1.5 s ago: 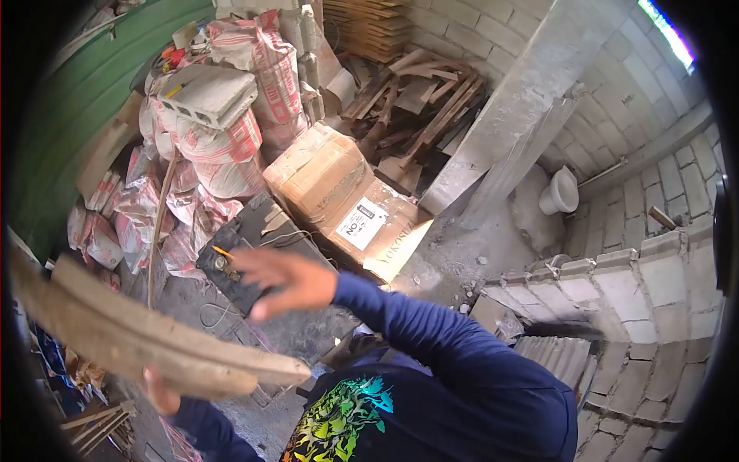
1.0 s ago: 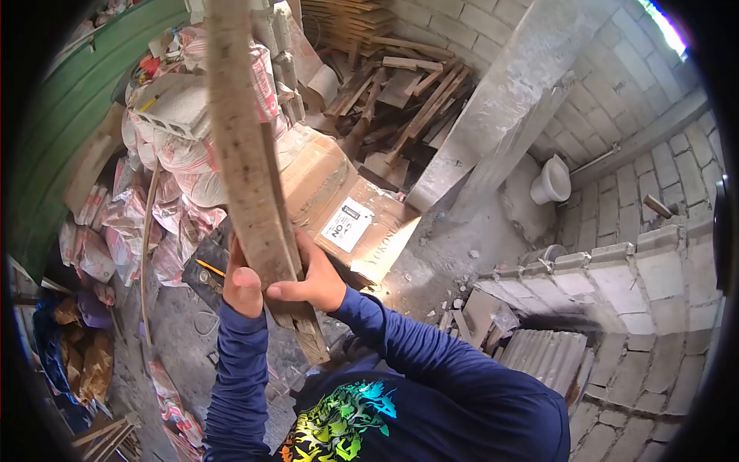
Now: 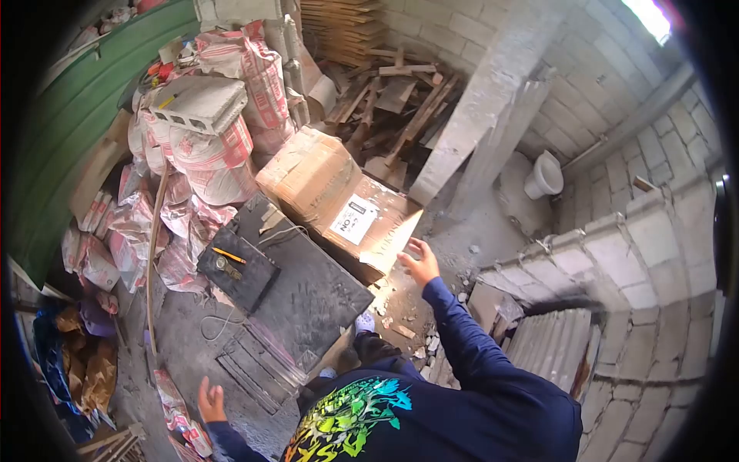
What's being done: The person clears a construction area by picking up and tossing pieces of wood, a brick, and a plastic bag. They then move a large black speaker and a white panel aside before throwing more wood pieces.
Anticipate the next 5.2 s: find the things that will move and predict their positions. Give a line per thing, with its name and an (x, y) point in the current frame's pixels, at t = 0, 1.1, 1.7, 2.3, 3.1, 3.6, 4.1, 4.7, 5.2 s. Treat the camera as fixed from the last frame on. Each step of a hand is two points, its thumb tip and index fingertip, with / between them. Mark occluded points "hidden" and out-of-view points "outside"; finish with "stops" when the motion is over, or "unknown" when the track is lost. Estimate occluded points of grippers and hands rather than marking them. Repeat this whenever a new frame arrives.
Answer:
long cement-stained plank: hidden (433, 388) (433, 388) (422, 396) (398, 393) (378, 373) (374, 429) (331, 399) (354, 383)
reddish-brown wooden plank: hidden (417, 451) (417, 451) (417, 451) (417, 451) (410, 458) outside outside outside
left hand: (217, 389)/(205, 380) (353, 403)/(361, 389) (393, 431)/(393, 424) (399, 433)/(399, 429) (395, 430)/(391, 429) (378, 425)/(371, 409) outside/(320, 460) (283, 458)/(274, 428) (295, 448)/(288, 418)
right hand: (400, 254)/(412, 240) outside outside (406, 437)/(418, 438) (407, 449)/(409, 445) (418, 449)/(426, 447) outside outside unknown

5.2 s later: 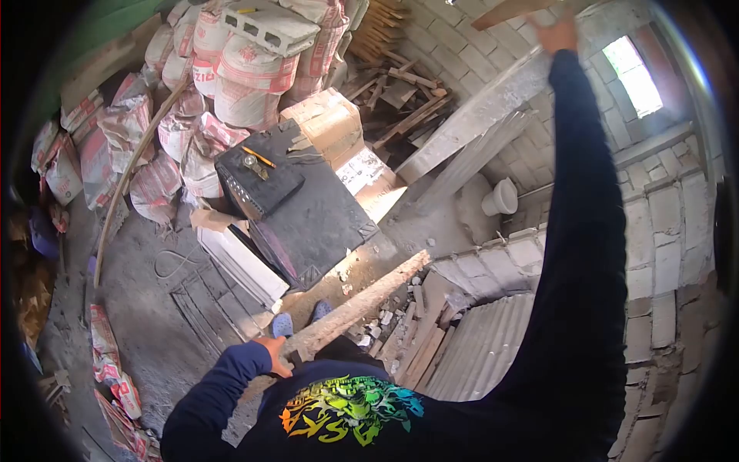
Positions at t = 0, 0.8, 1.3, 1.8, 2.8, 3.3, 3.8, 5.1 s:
long cement-stained plank: (352, 307) (408, 307) (368, 244) (393, 111) hidden hidden hidden hidden
reddish-brown wooden plank: (516, 10) (418, 100) stops
crumpled white plastic bag: hidden hidden hidden hidden hidden (353, 396) (353, 396) (331, 390)
left hand: (289, 376)/(279, 341) (292, 379)/(291, 327) (134, 411)/(124, 384) (332, 169)/(321, 140) (367, 300)/(385, 276) (296, 305)/(296, 296) (382, 355)/(383, 348) (347, 405)/(345, 398)
right hand: (521, 14)/outside (413, 305)/(400, 300) (346, 252)/(336, 243) (463, 102)/(450, 106) (396, 375)/(396, 373) (305, 461)/(302, 461) outside (337, 403)/(337, 406)

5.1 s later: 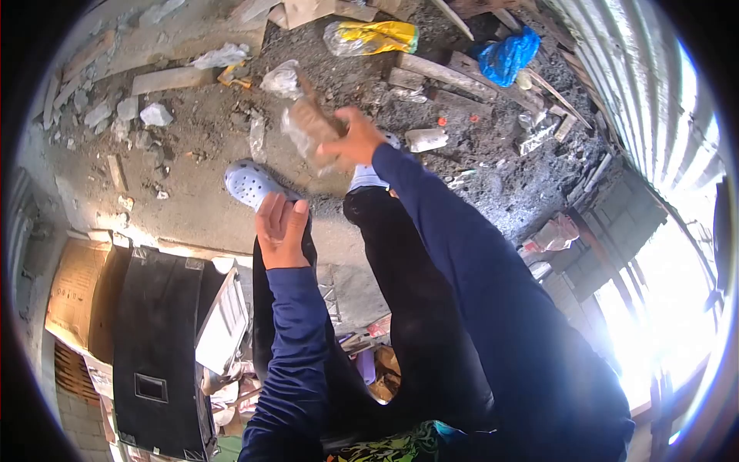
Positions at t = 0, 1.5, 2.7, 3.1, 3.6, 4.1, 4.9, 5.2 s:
short brown wood block: (314, 125) (299, 188) (235, 423) outside outside outside hidden hidden
dark wood offcut: (446, 76) (399, 78) (534, 316) (582, 364) outside hidden hidden hidden
crumpled white plastic bag: (300, 139) (316, 147) stops
left hand: (298, 208)/(280, 195) (335, 201)/(308, 177) (269, 444)/(243, 412) outside outside outside unknown
right hand: (324, 152)/(342, 117) (407, 101)/(411, 63) (523, 339)/(550, 295) (541, 416)/(605, 367) unknown

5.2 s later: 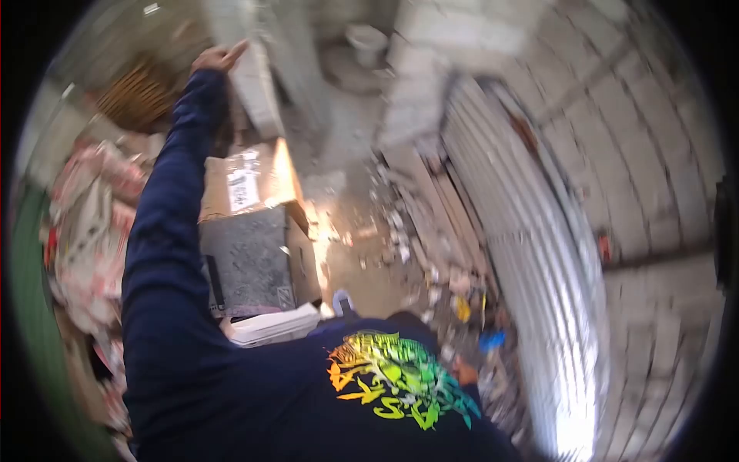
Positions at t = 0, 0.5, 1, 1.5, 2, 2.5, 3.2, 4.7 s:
left hand: (241, 50)/(227, 54) (349, 335)/(346, 323) (418, 328)/(415, 317) (429, 351)/(429, 343) (412, 339)/(410, 333) (439, 329)/(442, 326) (392, 340)/(387, 335) (456, 350)/(452, 348)
right hand: (457, 361)/(454, 361) (456, 385)/(455, 379) (520, 406)/(515, 397) (518, 401)/(511, 395) (523, 405)/(517, 401) (527, 406)/(522, 401) (469, 425)/(469, 425) (444, 356)/(441, 363)

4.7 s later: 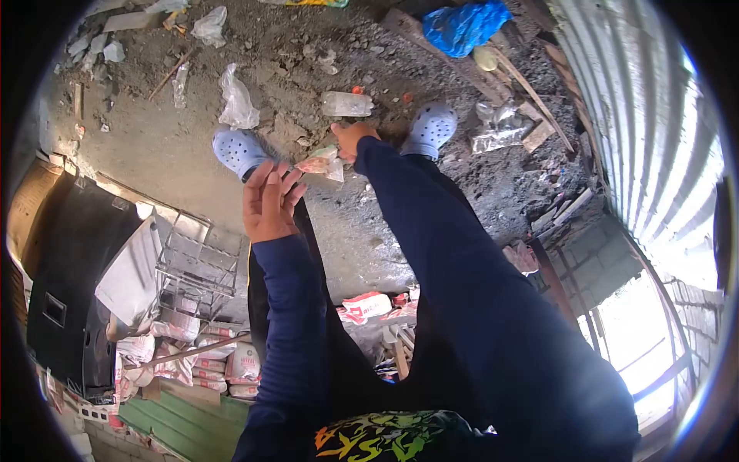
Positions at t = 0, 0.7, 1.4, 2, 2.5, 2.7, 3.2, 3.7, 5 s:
flat dirt-covered wood scrap: (350, 125) (287, 133) (291, 98) (243, 111) (148, 407) (163, 453) (167, 429) (188, 422) outside
dark timber with crosspiece: (445, 55) (445, 55) (394, 63) outside (573, 52) hidden hidden hidden hidden
left hand: (271, 178)/(269, 165) (291, 158)/(309, 162) (272, 142)/(294, 145) (240, 147)/(269, 145) (165, 427)/(181, 421) outside (169, 434)/(175, 429) (201, 432)/(206, 429) outside
right hand: (338, 127)/(349, 139) (325, 185)/(325, 178) (410, 63)/(418, 24) outside unknown

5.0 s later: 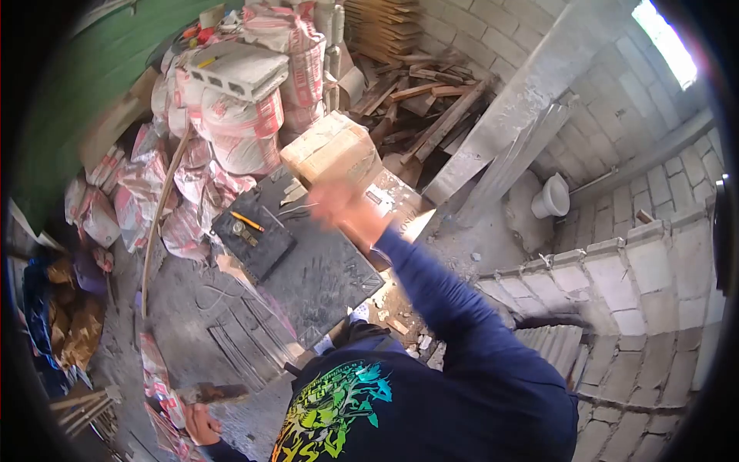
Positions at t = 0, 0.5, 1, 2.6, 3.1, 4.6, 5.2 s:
flat dirt-covered wood scrap: (215, 394) (286, 308) (445, 68) hidden hidden hidden hidden
left hand: (191, 406)/(202, 411) (271, 316)/(274, 327) (202, 338)/(207, 325) (353, 380)/(342, 379) (291, 422)/(298, 404) (384, 405)/(382, 400) (390, 393)/(386, 384)
right hand: (318, 203)/(308, 192) (305, 345)/(283, 293) (469, 81)/(442, 80) outside outside (396, 418)/(403, 418) (390, 394)/(390, 392)

